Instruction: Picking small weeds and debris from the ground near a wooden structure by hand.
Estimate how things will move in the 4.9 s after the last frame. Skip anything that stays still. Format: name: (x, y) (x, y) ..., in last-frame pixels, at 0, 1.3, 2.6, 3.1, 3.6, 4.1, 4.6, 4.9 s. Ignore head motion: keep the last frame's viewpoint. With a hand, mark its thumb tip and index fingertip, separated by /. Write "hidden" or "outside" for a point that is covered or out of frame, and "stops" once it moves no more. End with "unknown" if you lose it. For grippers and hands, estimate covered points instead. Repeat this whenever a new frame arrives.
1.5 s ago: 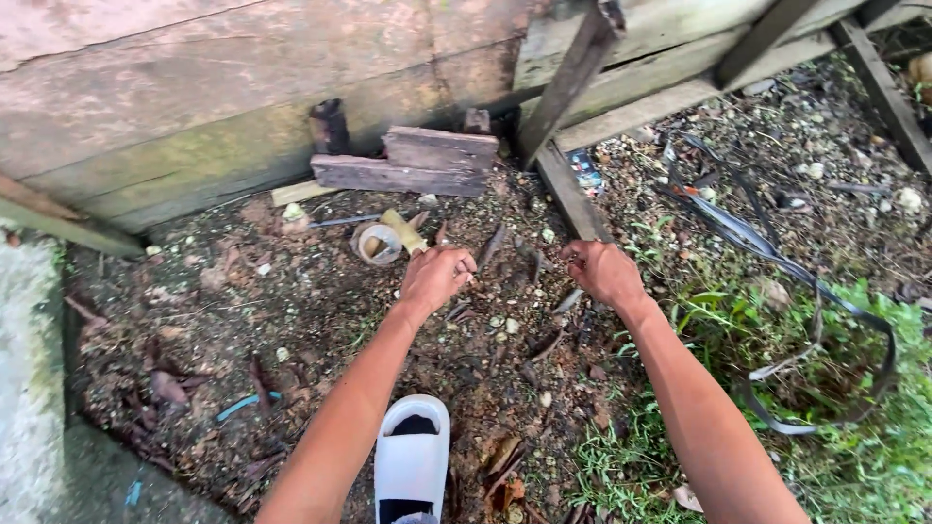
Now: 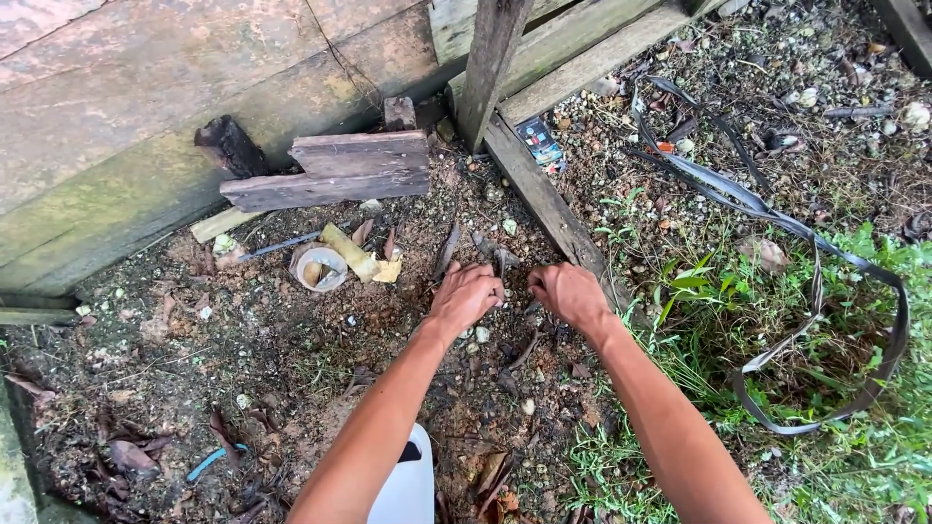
small grey dry leaf: (533, 306) (533, 306) (506, 256) (523, 245) stops
left hand: (496, 306)/(495, 304) (297, 365)/(298, 362) (536, 308)/(527, 298) (505, 265)/(503, 259) (532, 285)/(532, 274) (539, 279)/(537, 280) (451, 281)/(451, 282) (347, 329)/(346, 331)
right hand: (538, 290)/(541, 298) (347, 327)/(359, 325) (566, 294)/(569, 292) (561, 284)/(559, 278) (557, 282)/(563, 279) (574, 285)/(577, 285) (508, 277)/(512, 277) (403, 305)/(409, 305)

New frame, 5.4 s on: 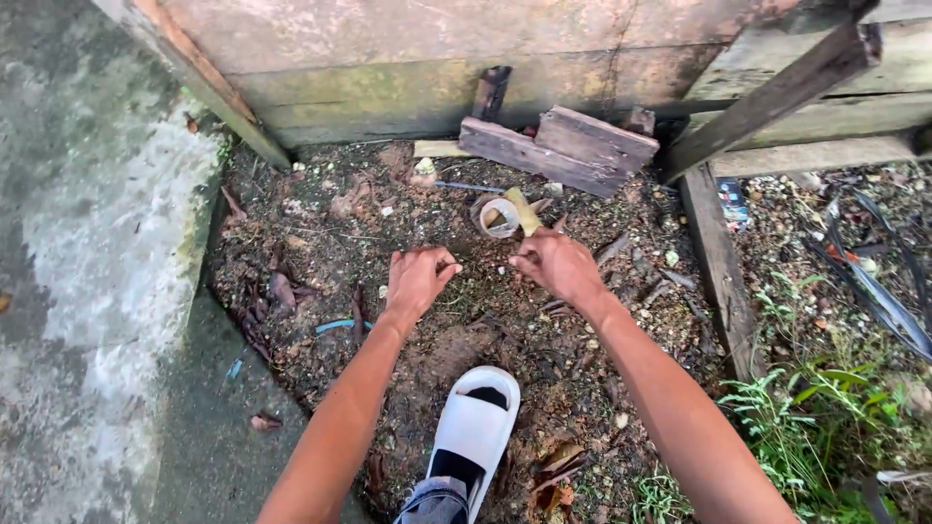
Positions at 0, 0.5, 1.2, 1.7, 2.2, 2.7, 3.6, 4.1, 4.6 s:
left hand: (456, 272)/(454, 273) (564, 276)/(566, 273) (655, 301)/(662, 295) (686, 310)/(685, 304) (676, 303)/(673, 302) (659, 292)/(654, 291) (455, 262)/(449, 274) (541, 264)/(532, 256) (587, 320)/(596, 326)
right hand: (521, 265)/(522, 267) (672, 294)/(670, 292) (715, 342)/(712, 339) (717, 330)/(711, 330) (718, 330)/(709, 334) (703, 311)/(699, 317) (503, 254)/(513, 258) (644, 283)/(649, 277) (677, 361)/(677, 354)

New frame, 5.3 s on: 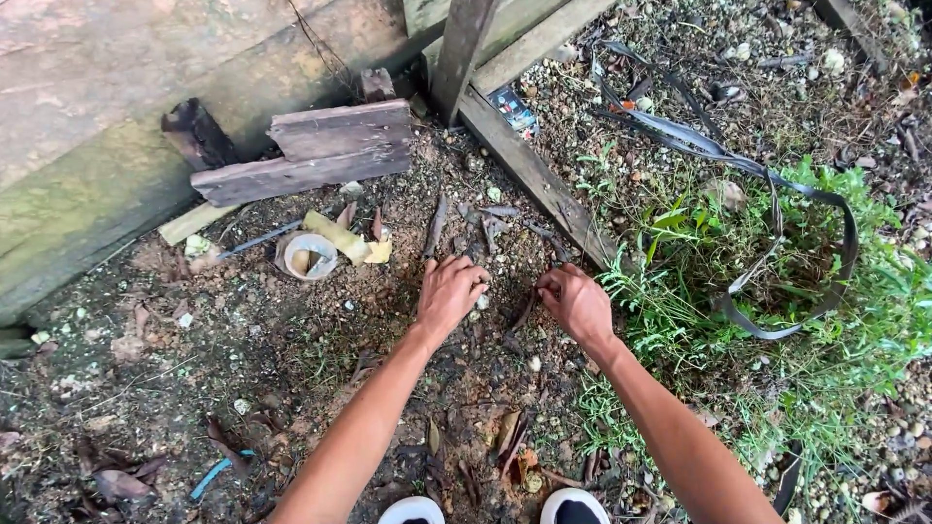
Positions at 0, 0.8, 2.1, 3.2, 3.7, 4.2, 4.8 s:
left hand: (478, 289)/(486, 283) (505, 281)/(501, 281) (412, 289)/(411, 288) (424, 289)/(422, 290) (492, 278)/(499, 271) (517, 258)/(521, 250) (502, 248)/(502, 246)
right hand: (544, 296)/(540, 292) (545, 294)/(541, 290) (467, 287)/(467, 283) (518, 309)/(516, 303) (567, 309)/(562, 304) (553, 281)/(549, 277) (535, 273)/(533, 266)

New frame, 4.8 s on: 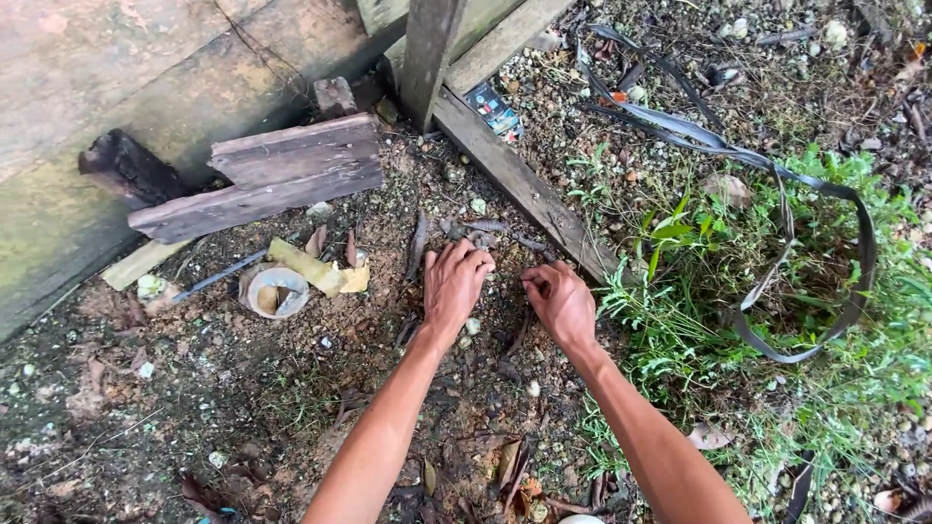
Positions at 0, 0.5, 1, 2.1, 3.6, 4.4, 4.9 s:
thin curled brown leaf: (517, 335) (517, 335) (517, 335) (517, 335) (524, 326) (491, 304) (491, 304)
left hand: (490, 268)/(490, 266) (465, 272)/(467, 272) (456, 273)/(458, 273) (269, 405)/(271, 409) (520, 348)/(510, 340) (459, 333)/(463, 319) (488, 339)/(497, 330)
right hand: (527, 292)/(525, 284) (503, 282)/(503, 276) (509, 267)/(506, 266) (311, 389)/(308, 386) (576, 368)/(571, 362) (530, 354)/(532, 349) (530, 351)/(530, 357)

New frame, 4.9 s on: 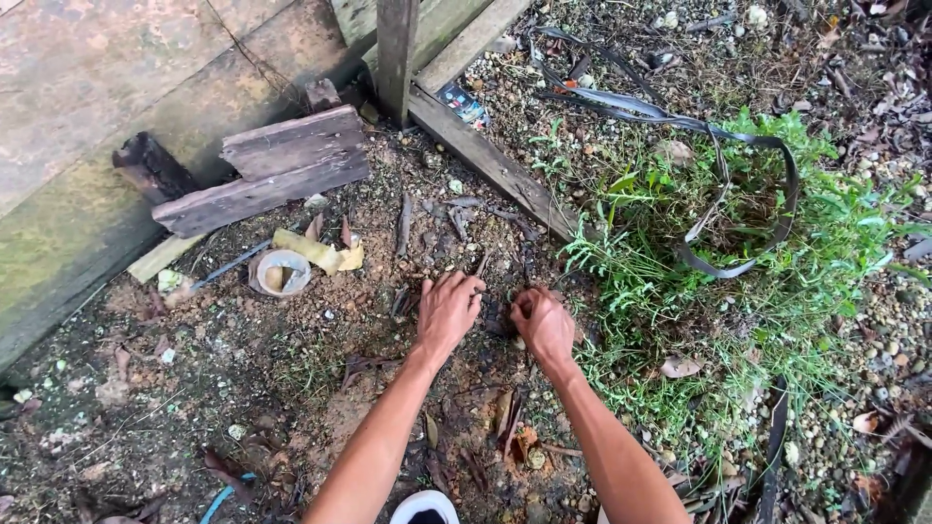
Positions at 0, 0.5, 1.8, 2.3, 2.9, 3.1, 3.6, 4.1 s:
left hand: (475, 300)/(483, 291) (521, 278)/(513, 274) (317, 347)/(314, 348) (296, 356)/(299, 351) (476, 327)/(480, 313) (484, 317)/(482, 313) (462, 311)/(462, 310) (444, 307)/(444, 307)
right hand: (515, 312)/(516, 317) (544, 320)/(548, 318) (364, 323)/(358, 316) (360, 333)/(369, 330) (526, 330)/(522, 323) (522, 337)/(518, 330) (505, 348)/(508, 344) (505, 341)/(510, 341)

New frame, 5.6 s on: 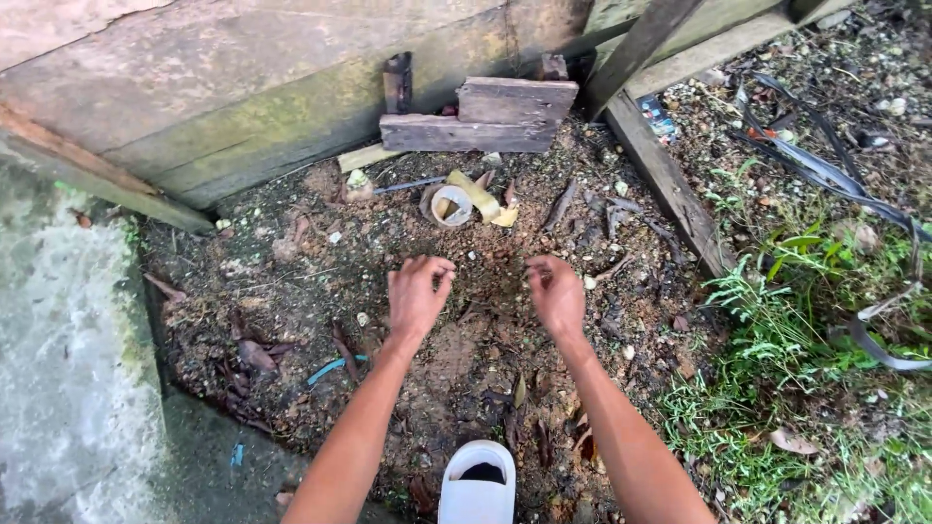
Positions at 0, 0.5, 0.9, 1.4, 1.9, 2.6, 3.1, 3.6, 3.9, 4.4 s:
left hand: (449, 278)/(452, 272) (517, 301)/(517, 294) (515, 299)/(511, 300) (513, 287)/(510, 284) (509, 284)/(509, 283) (408, 289)/(412, 278) (503, 274)/(507, 273) (545, 278)/(548, 274) (548, 281)/(550, 278) (532, 261)/(529, 261)
right hand: (531, 279)/(525, 269) (585, 301)/(582, 293) (580, 297)/(578, 287) (567, 294)/(565, 284) (572, 286)/(571, 287) (455, 282)/(446, 269) (582, 287)/(586, 296) (607, 320)/(609, 317) (611, 302)/(612, 275) (615, 291)/(617, 271)

